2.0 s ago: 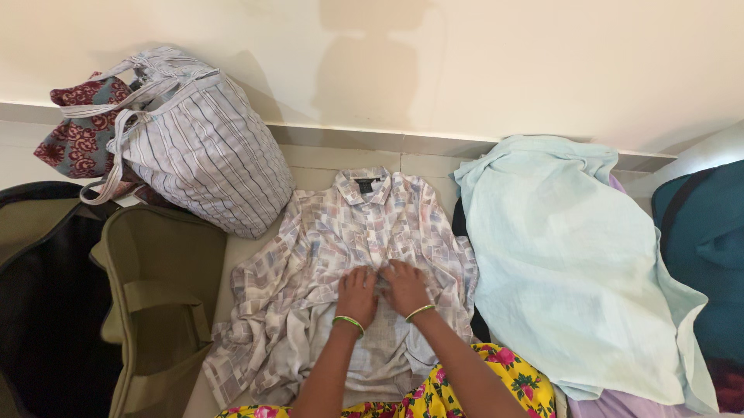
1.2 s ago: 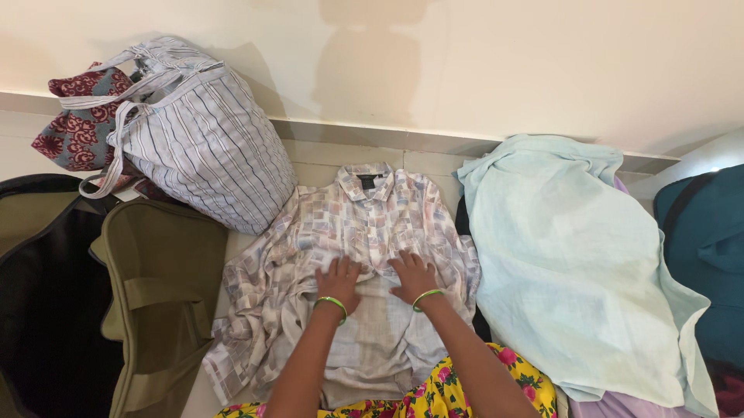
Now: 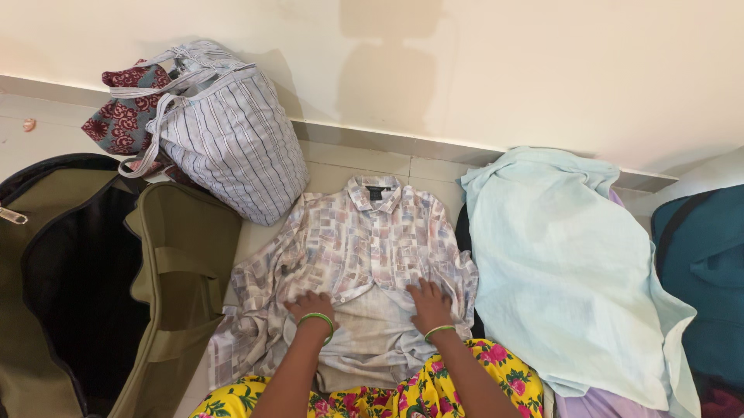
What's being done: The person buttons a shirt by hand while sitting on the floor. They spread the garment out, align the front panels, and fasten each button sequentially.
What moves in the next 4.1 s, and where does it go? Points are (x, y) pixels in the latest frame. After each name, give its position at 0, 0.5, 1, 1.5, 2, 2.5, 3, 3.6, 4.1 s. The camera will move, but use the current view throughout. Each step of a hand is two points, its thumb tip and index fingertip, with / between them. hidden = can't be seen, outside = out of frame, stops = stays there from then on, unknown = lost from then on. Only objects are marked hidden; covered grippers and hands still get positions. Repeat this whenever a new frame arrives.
left hand: (335, 327)/(320, 294) (374, 292)/(371, 284) (376, 285)/(371, 286) (374, 285)/(372, 284) stops
right hand: (414, 320)/(409, 287) (396, 308)/(384, 296) (382, 316)/(377, 308) (383, 305)/(379, 296) (382, 283)/(384, 280) stops

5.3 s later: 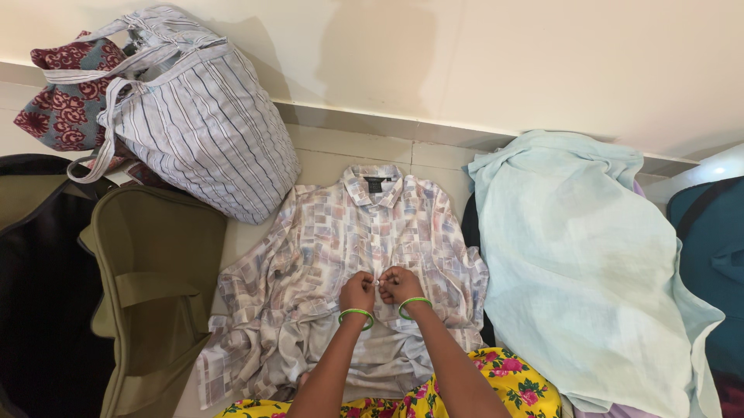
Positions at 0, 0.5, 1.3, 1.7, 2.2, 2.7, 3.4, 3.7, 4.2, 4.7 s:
pastel patterned button-up shirt: (365, 279) (365, 278) (365, 279) (364, 279) (362, 278) (362, 278) (362, 278) (363, 277) (363, 287) (356, 309)
left hand: (372, 285)/(371, 279) (373, 286)/(371, 279) (374, 286)/(374, 278) (369, 285)/(370, 273) (360, 292)/(360, 275) (296, 261)/(287, 246) (322, 262)/(317, 247) (353, 265)/(352, 251) (368, 326)/(363, 281) (377, 362)/(367, 342)
right hand: (380, 283)/(382, 281) (379, 282)/(383, 282) (380, 283)/(384, 283) (384, 280)/(387, 277) (380, 297)/(378, 280) (444, 260)/(438, 259) (421, 260)/(410, 247) (395, 254)/(395, 234) (394, 298)/(394, 267) (398, 340)/(390, 306)

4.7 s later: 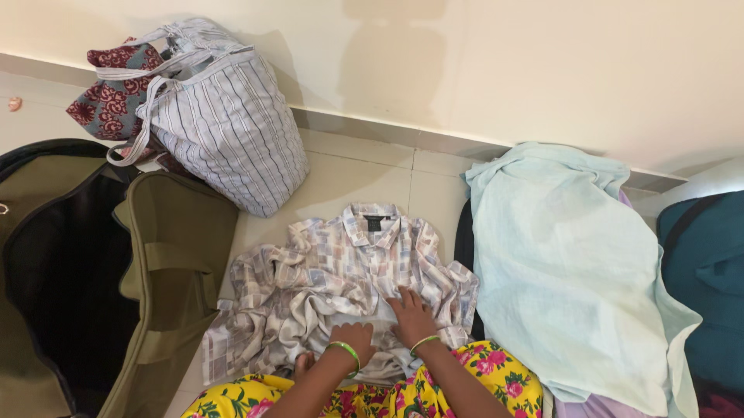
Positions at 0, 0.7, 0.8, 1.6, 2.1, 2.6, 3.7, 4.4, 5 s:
left hand: (375, 349)/(367, 332) (372, 295)/(371, 290) (371, 298)/(369, 291) (367, 293)/(361, 293) (366, 290)/(365, 289) (374, 294)/(374, 293) stops
right hand: (395, 331)/(389, 299) (388, 317)/(382, 307) (383, 321)/(378, 308) (374, 325)/(368, 312) (379, 302)/(378, 298) stops

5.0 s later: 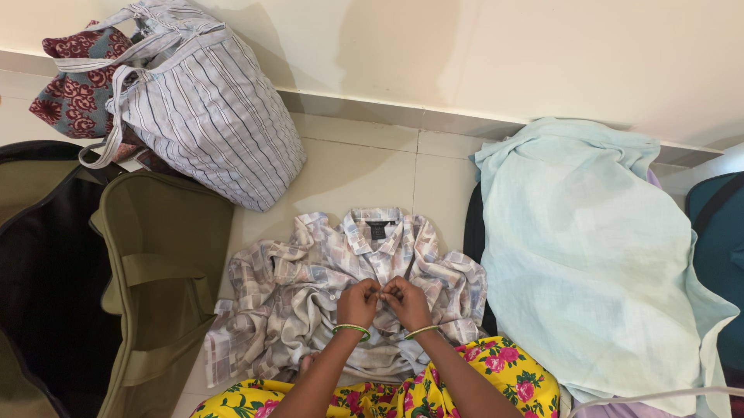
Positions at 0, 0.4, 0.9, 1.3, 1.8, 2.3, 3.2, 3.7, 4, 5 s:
left hand: (376, 295)/(377, 288) (376, 293)/(379, 286) (371, 304)/(375, 286) (314, 275)/(317, 260) (353, 270)/(355, 260) (368, 275)/(364, 264) (366, 271)/(362, 264) (372, 265)/(356, 258) (371, 265)/(366, 259) (372, 270)/(366, 268)
right hand: (384, 295)/(387, 292) (385, 292)/(391, 286) (383, 292)/(389, 288) (413, 273)/(418, 275) (386, 278)/(386, 267) (386, 291)/(382, 287) (377, 267)/(373, 261) (375, 266)/(376, 259) (377, 263)/(374, 257) (377, 270)/(374, 267)

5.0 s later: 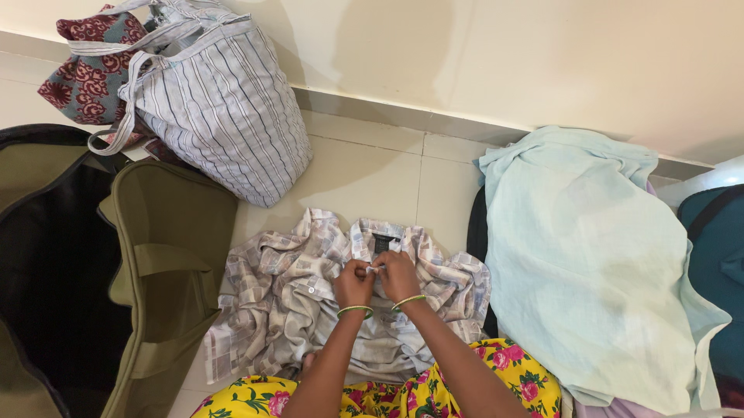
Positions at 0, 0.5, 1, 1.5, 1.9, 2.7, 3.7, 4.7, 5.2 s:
pastel patterned button-up shirt: (365, 300) (363, 299) (363, 300) (362, 300) (362, 301) (361, 300) (362, 301) (368, 274) (361, 268)
left hand: (374, 271)/(367, 268) (369, 266)/(366, 268) (368, 270)/(365, 267) (368, 272)/(366, 266) (369, 275)/(368, 267) (368, 275)/(368, 269) (371, 279)/(369, 270) (351, 172)/(342, 173) (336, 255)/(317, 224)
right hand: (379, 271)/(376, 267) (381, 282)/(373, 276) (378, 292)/(370, 281) (379, 293)/(370, 281) (379, 291)/(374, 284) (380, 289)/(376, 283) (378, 280)/(380, 272) (430, 183)/(432, 174) (439, 264)/(452, 237)

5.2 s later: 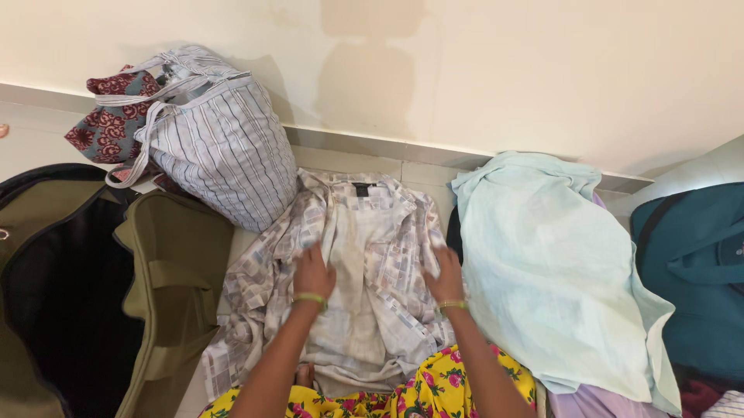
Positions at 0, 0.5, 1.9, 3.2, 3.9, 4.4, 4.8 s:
left hand: (334, 268)/(316, 242) (330, 334)/(323, 310) (380, 329)/(374, 314) (242, 327)/(233, 324) (296, 291)/(287, 280) (299, 294)/(263, 276) (380, 342)/(372, 313)
right hand: (425, 272)/(434, 247) (432, 320)/(442, 314) (423, 295)/(426, 278) (386, 372)/(377, 340) (392, 340)/(394, 318) (415, 300)/(443, 286) (358, 310)/(380, 283)

